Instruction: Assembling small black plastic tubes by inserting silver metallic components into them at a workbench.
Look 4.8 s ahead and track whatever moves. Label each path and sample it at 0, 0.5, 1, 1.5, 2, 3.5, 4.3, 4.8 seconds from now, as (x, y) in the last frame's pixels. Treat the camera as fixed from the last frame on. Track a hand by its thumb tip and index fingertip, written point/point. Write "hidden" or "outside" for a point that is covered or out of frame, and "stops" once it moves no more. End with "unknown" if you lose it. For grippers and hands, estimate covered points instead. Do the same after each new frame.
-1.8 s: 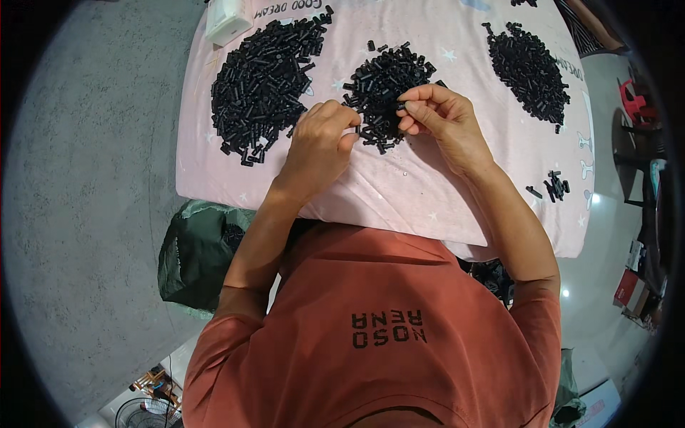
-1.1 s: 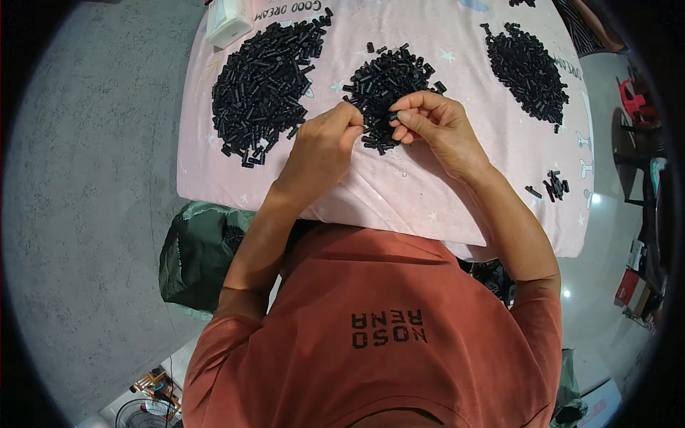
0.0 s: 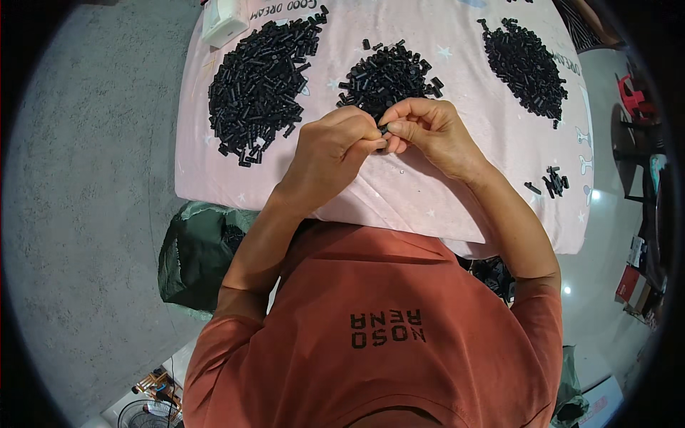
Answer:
black plastic tube: hidden hidden hidden hidden hidden (403, 99) (385, 119) (385, 121)
left hand: (380, 141)/(376, 140) (391, 146)/(385, 120) (392, 152)/(387, 128) (396, 148)/(386, 130) (371, 126)/(363, 113) (351, 106)/(348, 98) (355, 120)/(355, 111) (311, 149)/(313, 143)
right hand: (391, 125)/(380, 124) (390, 121)/(384, 115) (389, 129)/(389, 116) (387, 134)/(390, 121) (391, 121)/(388, 111) (408, 94)/(403, 94) (391, 118)/(385, 113) (391, 116)/(382, 112)

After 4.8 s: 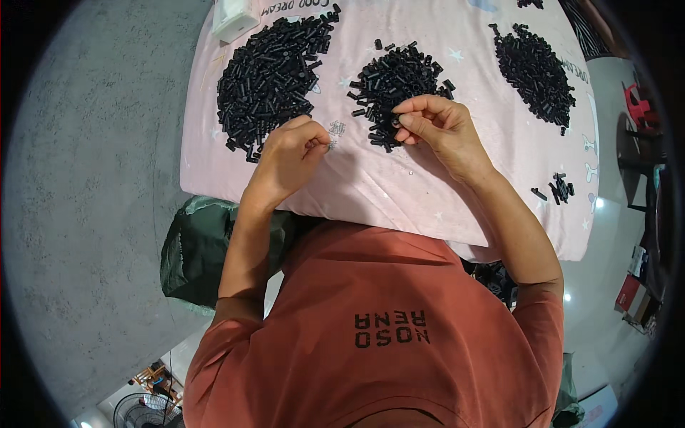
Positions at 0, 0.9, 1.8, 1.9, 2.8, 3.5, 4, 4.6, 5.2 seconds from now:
black plastic tube: (396, 122) (393, 123) (385, 138) (385, 138) (396, 123) stops
small silver spring: hidden (340, 135) (377, 142) (379, 142) hidden hidden hidden hidden hidden
thin black plastic insert: hidden (358, 113) hidden hidden (359, 112) (362, 112) (368, 117) (383, 121) (387, 130)
left hand: (321, 147)/(323, 142) (332, 133)/(335, 128) (372, 144)/(371, 136) (373, 143)/(372, 135) (352, 113)/(353, 107) (363, 115)/(366, 104) (366, 118)/(367, 112) (380, 128)/(378, 118) (379, 132)/(381, 125)
right hand: (402, 117)/(394, 112) (400, 120)/(391, 116) (392, 132)/(382, 131) (391, 132)/(382, 131) (402, 118)/(393, 116) stops

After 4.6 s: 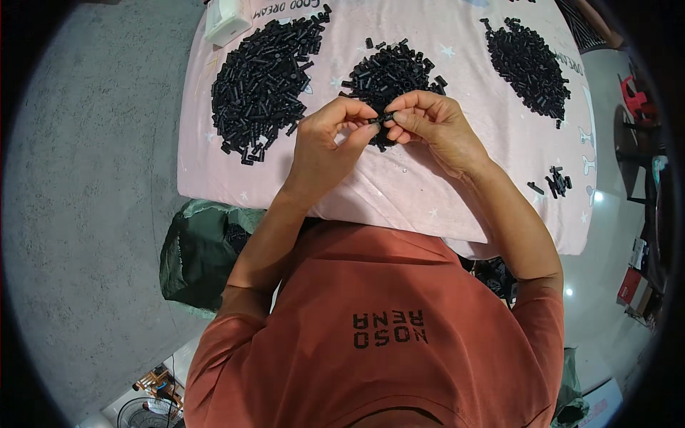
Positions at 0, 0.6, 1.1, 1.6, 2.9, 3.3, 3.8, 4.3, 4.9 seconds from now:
black plastic tube: (389, 117) (386, 120) (387, 121) (386, 122) (385, 130) (384, 138) (387, 145) (321, 102) hidden
thin black plastic insert: (375, 120) (380, 128) (382, 130) hidden (382, 138) hidden hidden hidden hidden
left hand: (372, 126)/(370, 117) (371, 131)/(373, 123) (371, 133)/(375, 127) (369, 134)/(378, 130) (384, 145)/(382, 121) (389, 153)/(395, 121) (394, 156)/(395, 129) (327, 114)/(321, 99) (344, 113)/(348, 105)
right hand: (396, 113)/(387, 111) (393, 116)/(384, 114) (393, 117)/(384, 115) (393, 118)/(384, 118) (391, 122)/(385, 116) (392, 128)/(382, 114) (391, 138)/(385, 127) (398, 110)/(388, 102) (409, 97)/(401, 95)

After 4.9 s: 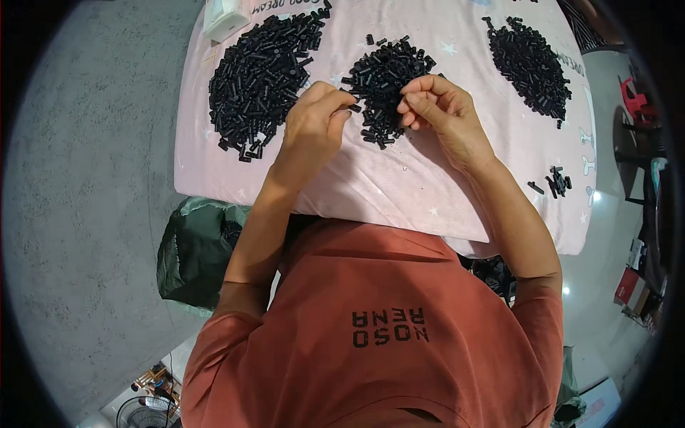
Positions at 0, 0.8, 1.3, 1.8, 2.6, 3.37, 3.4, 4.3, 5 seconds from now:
black plastic tube: (404, 98) (384, 120) (396, 106) (392, 113) (388, 118) (375, 138) stops
small silver spring: hidden hidden hidden hidden (328, 137) (368, 136) (370, 136) (374, 131) (375, 133)
left hand: (344, 110)/(349, 102) (377, 125)/(377, 115) (315, 128)/(320, 125) (314, 143)/(318, 138) (320, 136)/(327, 133) (358, 135)/(363, 133) (361, 135)/(366, 132) (370, 136)/(374, 122) (376, 139)/(370, 127)
right hand: (410, 95)/(403, 93) (391, 120)/(387, 116) (401, 101)/(397, 101) (397, 112)/(390, 108) (392, 119)/(385, 115) (379, 138)/(382, 143) (379, 138)/(381, 143) (383, 135)/(381, 137) (383, 132)/(383, 135)

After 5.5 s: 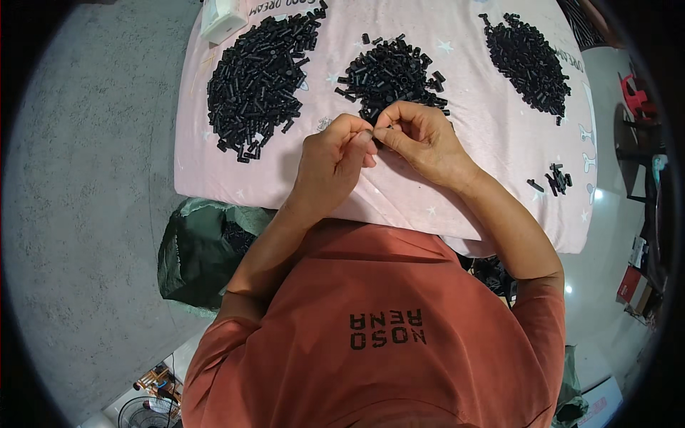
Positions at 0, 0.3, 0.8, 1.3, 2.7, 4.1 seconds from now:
black plastic tube: hidden hidden hidden hidden (400, 95) (389, 118)
small silver spring: (371, 132) (371, 130) (372, 132) (372, 133) (396, 94) (370, 124)
left hand: (365, 133)/(369, 136) (364, 129)/(369, 143) (370, 136)/(369, 142) (367, 137)/(371, 124) (384, 167)/(382, 162) (360, 127)/(363, 123)
right hand: (378, 133)/(379, 136) (376, 132)/(379, 136) (378, 133)/(380, 134) (377, 132)/(380, 136) (401, 97)/(400, 102) (390, 110)/(376, 116)

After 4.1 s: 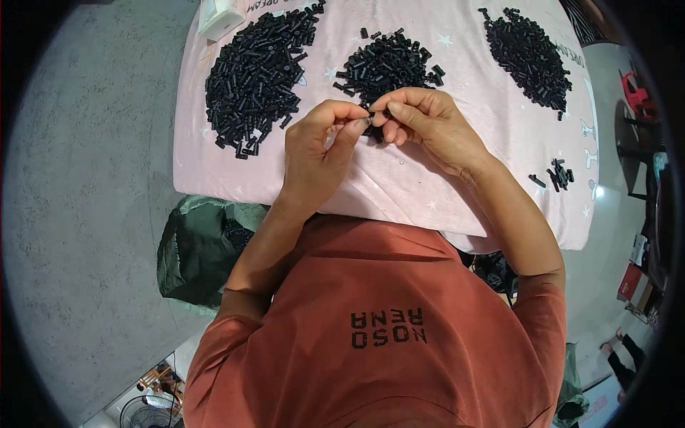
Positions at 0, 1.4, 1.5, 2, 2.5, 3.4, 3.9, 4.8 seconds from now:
black plastic tube: (387, 112) (392, 103) (397, 96) (400, 90) (395, 92) (390, 99) (385, 104) (383, 112)
thin black plastic insert: hidden hidden hidden (377, 140) (380, 139) (374, 147) (374, 119) (377, 118)
left hand: (358, 121)/(360, 117) (357, 116)/(358, 109) (355, 124)/(356, 119) (377, 146)/(371, 135) (380, 149)/(374, 132) (375, 153)/(372, 144) (371, 126)/(370, 117) (371, 124)/(368, 121)
right hand: (388, 104)/(374, 110) (399, 90)/(389, 92) (405, 84)/(395, 84) (408, 80)/(397, 80) (405, 89)/(396, 85) (396, 95)/(391, 89) (393, 101)/(387, 96) (391, 105)/(384, 103)

